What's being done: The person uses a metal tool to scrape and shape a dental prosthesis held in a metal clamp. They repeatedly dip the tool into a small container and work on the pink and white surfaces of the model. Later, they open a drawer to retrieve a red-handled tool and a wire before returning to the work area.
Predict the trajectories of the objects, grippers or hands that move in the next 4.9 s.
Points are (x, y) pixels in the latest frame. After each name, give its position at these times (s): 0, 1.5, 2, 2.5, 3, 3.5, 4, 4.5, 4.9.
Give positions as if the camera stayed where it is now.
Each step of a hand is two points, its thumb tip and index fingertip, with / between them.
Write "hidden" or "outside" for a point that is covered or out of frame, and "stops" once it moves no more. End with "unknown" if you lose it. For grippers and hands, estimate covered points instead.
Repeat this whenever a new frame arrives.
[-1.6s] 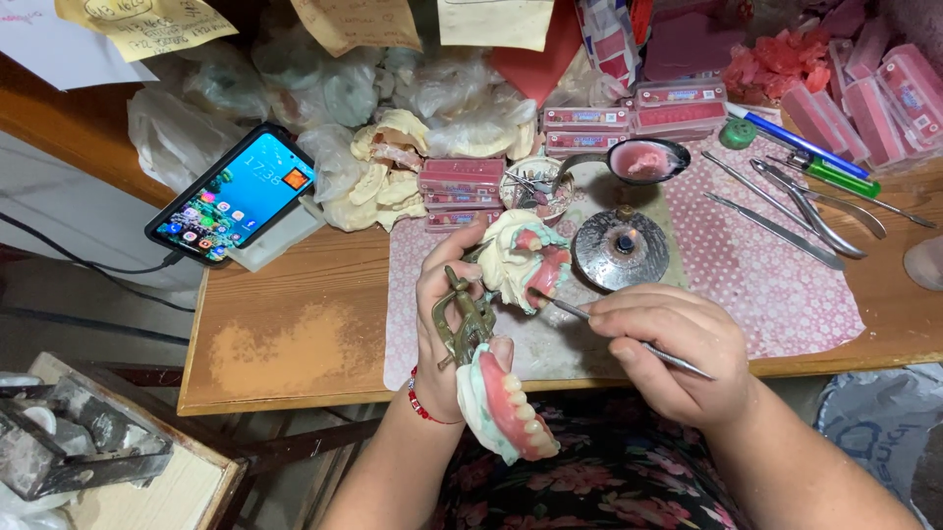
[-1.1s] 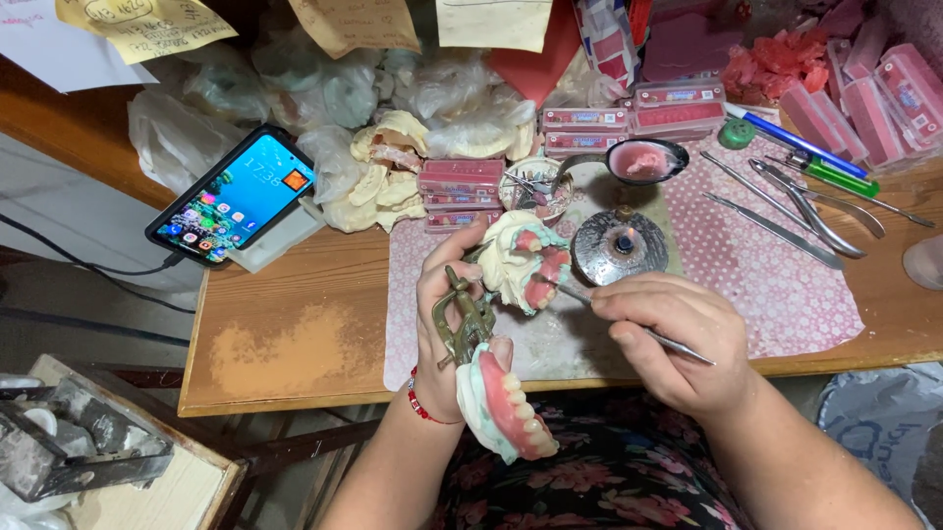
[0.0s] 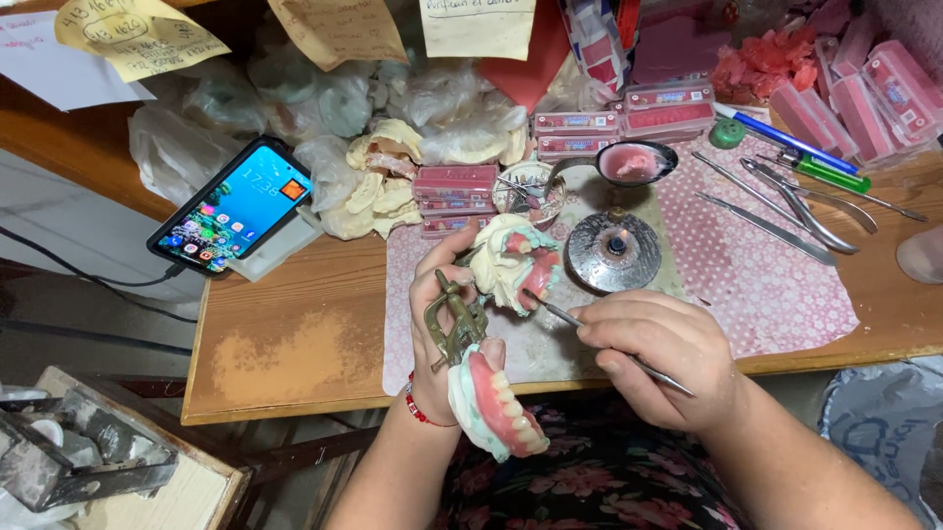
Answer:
dental models in metal articulator: (486, 327) (477, 322) (474, 322) (473, 323) (460, 315) (455, 315) (441, 310) (432, 329) (394, 375)
metal wax carving tool: (607, 342) (587, 374) (598, 366) (620, 364) (767, 218) (769, 233) (720, 271) (711, 281) (711, 281)
left hand: (494, 340)/(468, 277) (483, 335)/(460, 270) (482, 337)/(458, 269) (483, 336)/(453, 270) (471, 333)/(449, 278) (465, 336)/(448, 276) (449, 324)/(439, 266) (426, 340)/(422, 301) (357, 401)/(401, 323)
right hand: (606, 356)/(585, 337) (581, 389)/(565, 371) (594, 383)/(576, 363) (621, 376)/(596, 359) (770, 217)/(759, 204) (779, 241)/(748, 223) (726, 274)/(715, 261) (607, 366)/(609, 309) (487, 422)/(460, 323)

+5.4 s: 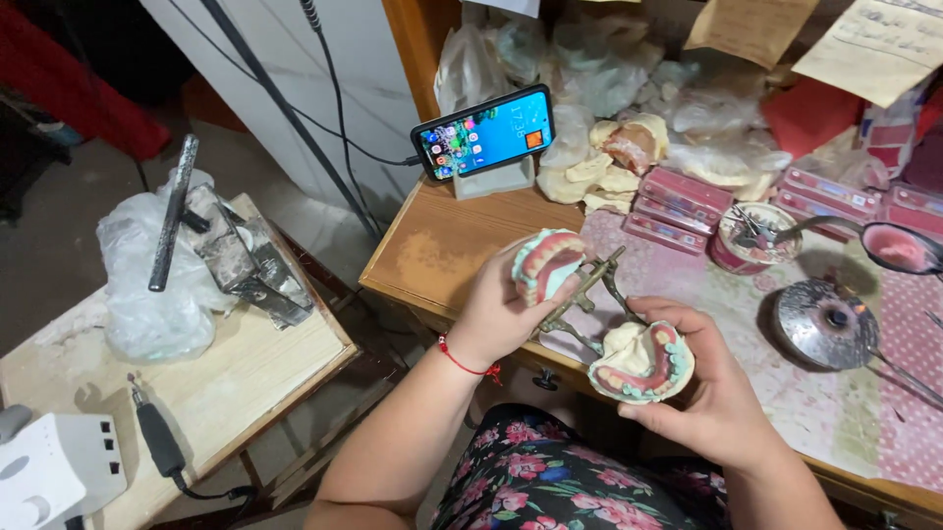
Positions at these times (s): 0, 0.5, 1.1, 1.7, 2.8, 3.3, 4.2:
dental models in metal articulator: (601, 312) (634, 334) (642, 340) (658, 337) (669, 340) stops
left hand: (580, 279)/(579, 252) (590, 302)/(627, 271) (621, 291)/(644, 284) (662, 286)/(680, 278) (658, 287)/(673, 287) (661, 285)/(660, 297) (684, 279)/(686, 281)
right hand: (628, 409)/(650, 323) (629, 420)/(648, 338) (632, 418)/(653, 333) (622, 401)/(673, 332) (641, 406)/(670, 340) (664, 404)/(673, 331) (644, 404)/(684, 334)

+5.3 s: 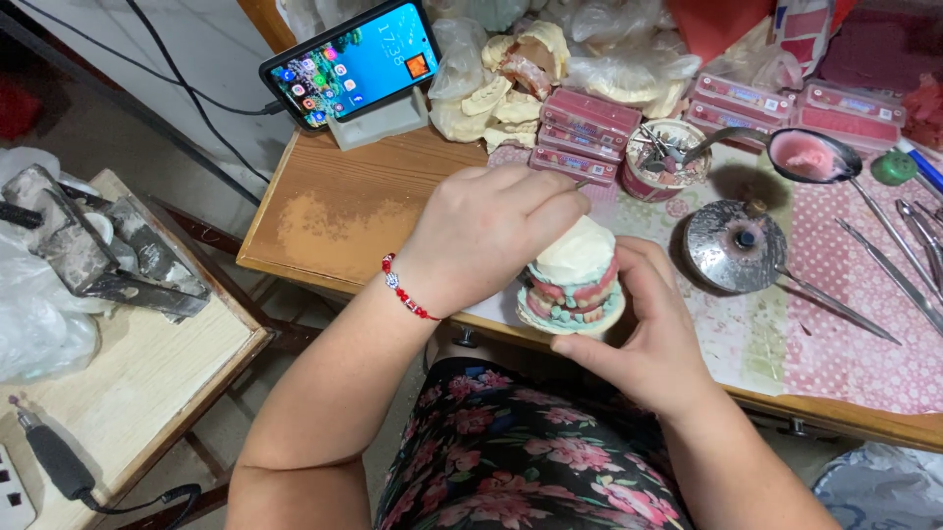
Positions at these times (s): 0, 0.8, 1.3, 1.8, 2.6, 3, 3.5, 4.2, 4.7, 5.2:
dental models in metal articulator: (570, 277) (559, 232) (556, 227) stops
left hand: (571, 211)/(574, 208) (556, 198)/(556, 148) (547, 210)/(526, 137) (545, 214)/(539, 157) (543, 207)/(540, 152) stops
right hand: (556, 346)/(594, 262) (576, 324)/(603, 230) (575, 323)/(603, 233) (572, 320)/(603, 230) stops

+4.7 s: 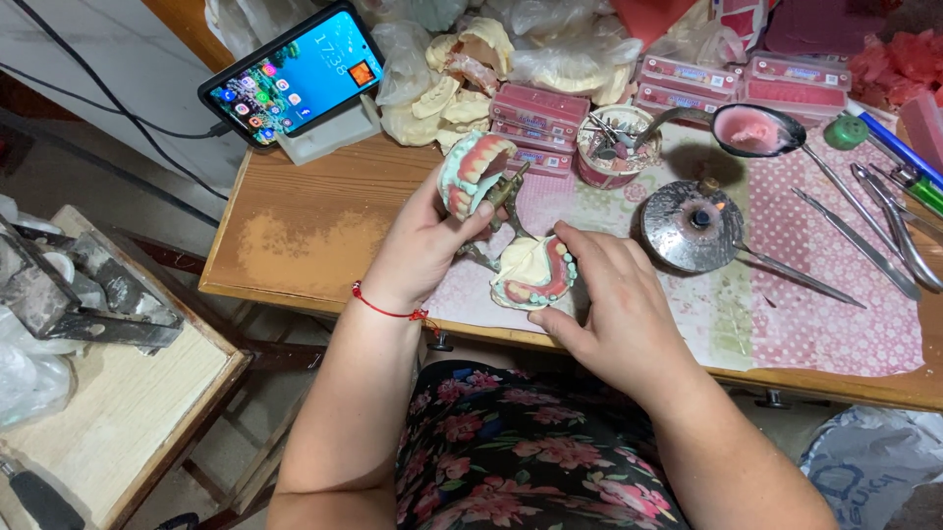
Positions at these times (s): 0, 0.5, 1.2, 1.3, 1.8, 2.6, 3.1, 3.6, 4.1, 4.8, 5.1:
wooden drawer of hand tools: (774, 390) (774, 390) (774, 390) (774, 390) (774, 390) (774, 390) (774, 390) (769, 387) (778, 465) (754, 492) (754, 492)
wooden drawer of wires and small supplies: (442, 334) (442, 334) (442, 334) (442, 334) (442, 334) (442, 334) (449, 344) (456, 352) (463, 361) (427, 429) (406, 489)
red-handled wire cutters: hidden hidden hidden hidden hidden hidden hidden hidden (873, 451) (843, 470) (820, 406)
left hand: (493, 206)/(485, 148) (496, 206)/(486, 148) (496, 207)/(480, 144) (495, 206)/(479, 142) (495, 206)/(479, 142) (491, 205)/(476, 144) (472, 212)/(464, 160) (443, 270)/(390, 176) (441, 372)/(432, 351) (416, 508)/(419, 491) outside
right hand: (531, 314)/(554, 223) (531, 315)/(554, 224) (532, 314)/(555, 223) (531, 315)/(554, 223) (531, 314)/(554, 223) (531, 315)/(553, 226) (589, 356)/(612, 288) (766, 430)/(775, 396) outside (816, 500)/(869, 498) (802, 427)/(830, 406)

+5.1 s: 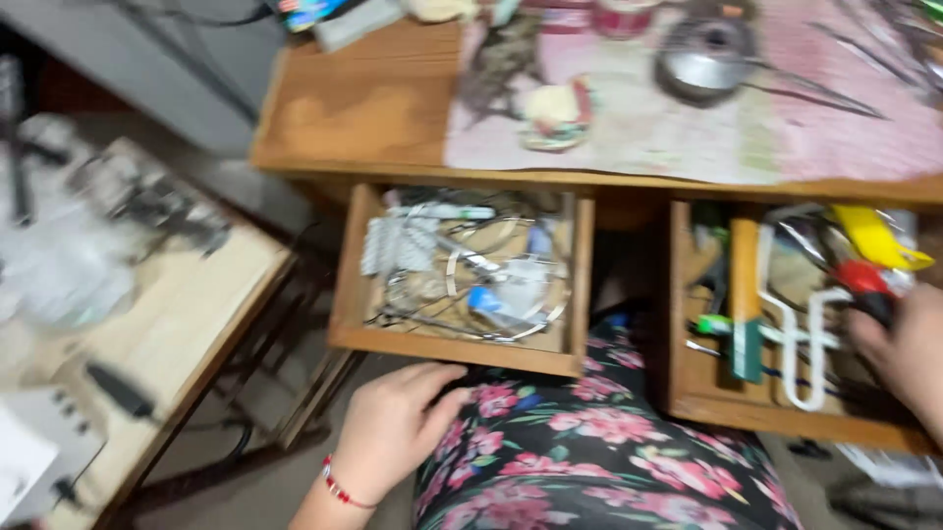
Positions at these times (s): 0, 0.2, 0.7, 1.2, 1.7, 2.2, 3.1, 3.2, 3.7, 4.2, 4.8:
red-handled wire cutters: (866, 289) (845, 286) (799, 281) (751, 252) (675, 187) (638, 251) (607, 293) (609, 282) (747, 111) (562, 276) (560, 266)
curved length of metal wire: (464, 287) (464, 287) (480, 288) (435, 171) (460, 214) (494, 244) (514, 285) (510, 280) (430, 227) (361, 181) (395, 183)
left hand: (462, 393)/(460, 375) (411, 356)/(419, 340) (432, 320)/(421, 315) (326, 220)/(335, 214) (379, 214)/(412, 220) (496, 202)/(524, 193) (478, 262)/(480, 260) (461, 255)/(468, 269) (246, 265)/(259, 250) (469, 275)/(481, 239) (500, 290)/(516, 238)

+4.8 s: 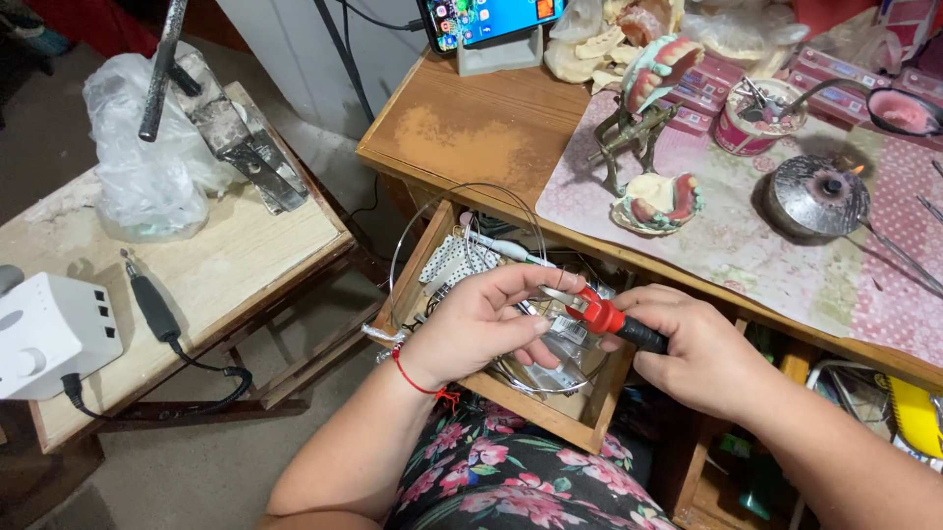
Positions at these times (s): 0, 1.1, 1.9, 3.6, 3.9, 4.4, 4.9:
wooden drawer of hand tools: (810, 449) (810, 449) (810, 449) (810, 449) (810, 449) (836, 432) (835, 360)
wooden drawer of wires and small supplies: (508, 324) (508, 324) (508, 324) (508, 324) (508, 324) (508, 324) (508, 261)
red-handled wire cutters: (604, 318) (601, 319) (598, 321) (877, 455) (891, 448) (928, 427) hidden
curved length of metal wire: (469, 199) (466, 202) (464, 204) (559, 318) (557, 302) (554, 299) hidden
left hand: (545, 326)/(572, 281) (541, 331)/(572, 284) (537, 335)/(568, 287) (541, 385)/(520, 383) (515, 359)/(500, 357) unknown
right hand: (642, 357)/(612, 348) (638, 353)/(608, 350) (635, 354)/(606, 351) (851, 507)/(880, 455) (840, 484)/(908, 451) outside/(938, 476) outside

